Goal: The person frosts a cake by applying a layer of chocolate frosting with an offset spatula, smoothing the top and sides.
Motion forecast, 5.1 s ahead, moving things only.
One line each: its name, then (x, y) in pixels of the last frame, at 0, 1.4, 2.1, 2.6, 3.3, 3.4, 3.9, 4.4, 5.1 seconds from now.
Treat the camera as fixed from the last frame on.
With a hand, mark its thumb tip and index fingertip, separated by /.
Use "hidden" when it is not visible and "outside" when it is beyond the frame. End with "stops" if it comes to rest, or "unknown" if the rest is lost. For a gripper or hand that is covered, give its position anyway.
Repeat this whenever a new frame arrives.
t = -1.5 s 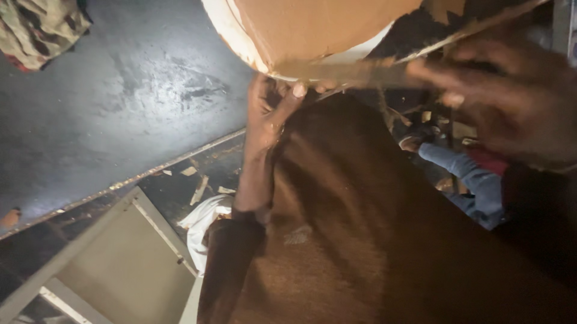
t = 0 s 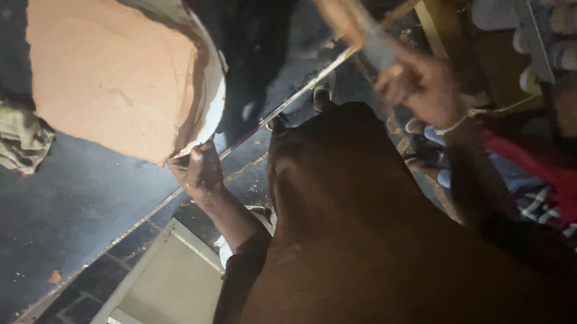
long metal spatula with purple handle: (379, 47) (350, 71) (329, 107) (248, 53) (315, 191) (321, 187) (337, 199) (257, 87) (331, 62)
white cake turntable with orange base: (149, 81) (183, 77) (163, 80) (132, 107) (144, 126) (147, 129) (152, 125) (148, 123) (150, 101)
square chocolate-frosted cake: (115, 76) (190, 69) (170, 74) (132, 107) (142, 125) (145, 127) (149, 125) (140, 126) (126, 103)
left hand: (196, 150)/(177, 121) (227, 179)/(206, 133) (199, 165)/(187, 136) (189, 164)/(190, 147) (188, 167)/(188, 143) (188, 167)/(187, 143) (195, 160)/(186, 139) (194, 163)/(188, 139) (206, 160)/(193, 131)
right hand: (389, 74)/(381, 36) (356, 96)/(350, 75) (360, 126)/(347, 101) (265, 80)/(242, 25) (171, 105)/(213, 107) (177, 103)/(215, 102) (209, 118)/(215, 94) (287, 130)/(259, 96) (353, 100)/(334, 78)

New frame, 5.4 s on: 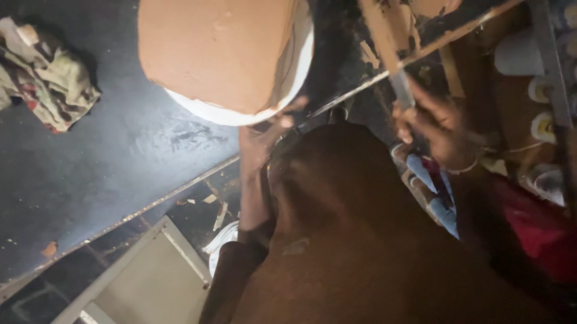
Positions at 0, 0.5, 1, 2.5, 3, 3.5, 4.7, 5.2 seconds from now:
long metal spatula with purple handle: (398, 79) (338, 65) (385, 177) (372, 84) (372, 84) (369, 82) (381, 187) (381, 185)
white cake turntable with orange base: (234, 54) (228, 71) (229, 84) (231, 68) (231, 61) (232, 66) (231, 85) (233, 87)
square chocolate-frosted cake: (219, 50) (221, 67) (225, 81) (199, 57) (201, 51) (213, 63) (228, 82) (231, 85)
left hand: (290, 120)/(285, 104) (267, 125)/(262, 103) (274, 123)/(266, 96) (269, 123)/(256, 98) (267, 119)/(258, 98) (273, 124)/(262, 101) (278, 122)/(268, 103) (287, 121)/(283, 99)
right hand: (410, 115)/(407, 79) (331, 74)/(318, 22) (311, 66)/(319, 72) (383, 126)/(376, 98) (383, 116)/(393, 86) (400, 94)/(390, 82) (313, 71)/(324, 78) (309, 71)/(317, 77)

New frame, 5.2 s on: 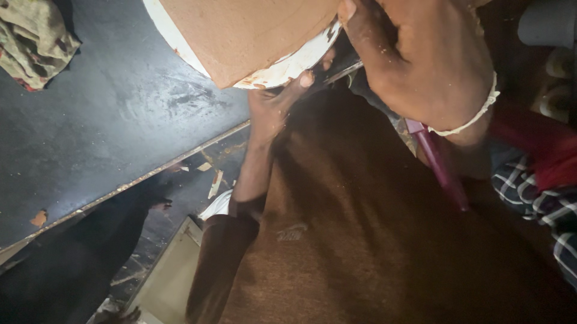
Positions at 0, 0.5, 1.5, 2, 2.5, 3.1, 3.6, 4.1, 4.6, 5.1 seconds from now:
long metal spatula with purple handle: (435, 157) (443, 174) (471, 40) (407, 56) (429, 26) (459, 170) (445, 158) (373, 39) (443, 38) (435, 32)
white cake turntable with orange base: (245, 34) (241, 32) outside (245, 5) outside (240, 27) (241, 39) (235, 40) (230, 28) (244, 13)
square chocolate-frosted cake: (243, 31) (234, 32) outside outside outside (234, 23) (235, 37) (228, 38) (206, 19) (225, 1)
left hand: (309, 79)/(304, 52) (308, 71)/(298, 52) (252, 85)/(244, 62) (251, 85)/(243, 74) (275, 84)/(263, 74) (288, 79)/(277, 50) (286, 80)/(277, 59) (286, 79)/(271, 57) (278, 81)/(269, 63) (283, 81)/(281, 50)
right hand: (358, 8)/(363, 18) (361, 41)/(351, 2) (462, 58)/(462, 47) (416, 104)/(426, 63) (429, 93)/(434, 46) (385, 20)/(385, 26) (364, 11)/(368, 32) (378, 78)/(380, 32) (434, 63)/(426, 36) (469, 43)/(477, 46)

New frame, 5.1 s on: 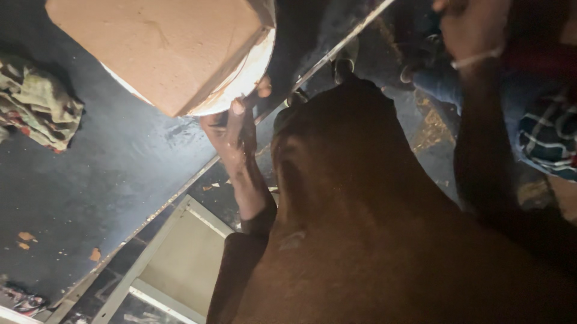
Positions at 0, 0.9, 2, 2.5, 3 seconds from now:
long metal spatula with purple handle: (396, 4) outside (388, 66) outside outside
white cake turntable with orange base: (185, 50) (201, 35) (228, 16) (216, 17) (226, 4)
square chocolate-frosted cake: (162, 45) (191, 30) (234, 9) outside outside
left hand: (240, 103)/(233, 71) (253, 97)/(236, 72) (238, 115)/(228, 104) (251, 127)/(244, 101) (214, 129)/(219, 112)
right hand: outside (401, 49)/(393, 9) (419, 82)/(406, 92) (380, 30)/outside (376, 4)/outside

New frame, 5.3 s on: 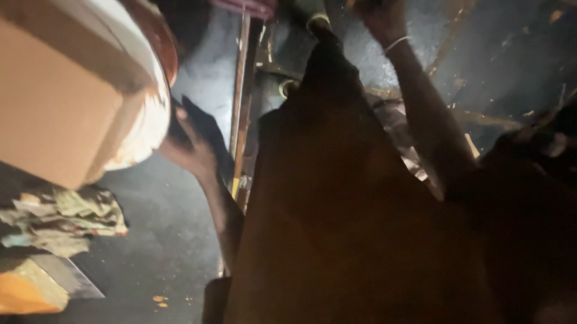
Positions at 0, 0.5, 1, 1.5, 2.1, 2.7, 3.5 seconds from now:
left hand: (183, 111)/(165, 100) (210, 76)/(195, 66) (253, 36)/(239, 26) (268, 18)/(271, 8) (258, 29)/(263, 18) (218, 119)/(217, 106) (236, 117)/(222, 111)
right hand: (349, 6)/outside outside outside outside outside outside outside

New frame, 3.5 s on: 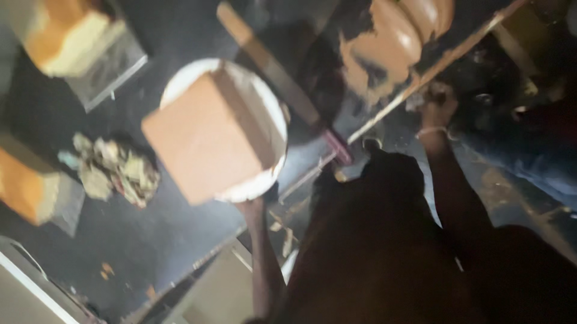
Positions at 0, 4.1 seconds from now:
white cake turntable with orange base: (224, 131) (206, 183)
square chocolate-frosted cake: (209, 137) (206, 175)
left hand: (255, 180)/(243, 174) (209, 221)/(196, 206)
right hand: (427, 85)/(432, 91) (234, 176)/(245, 174)

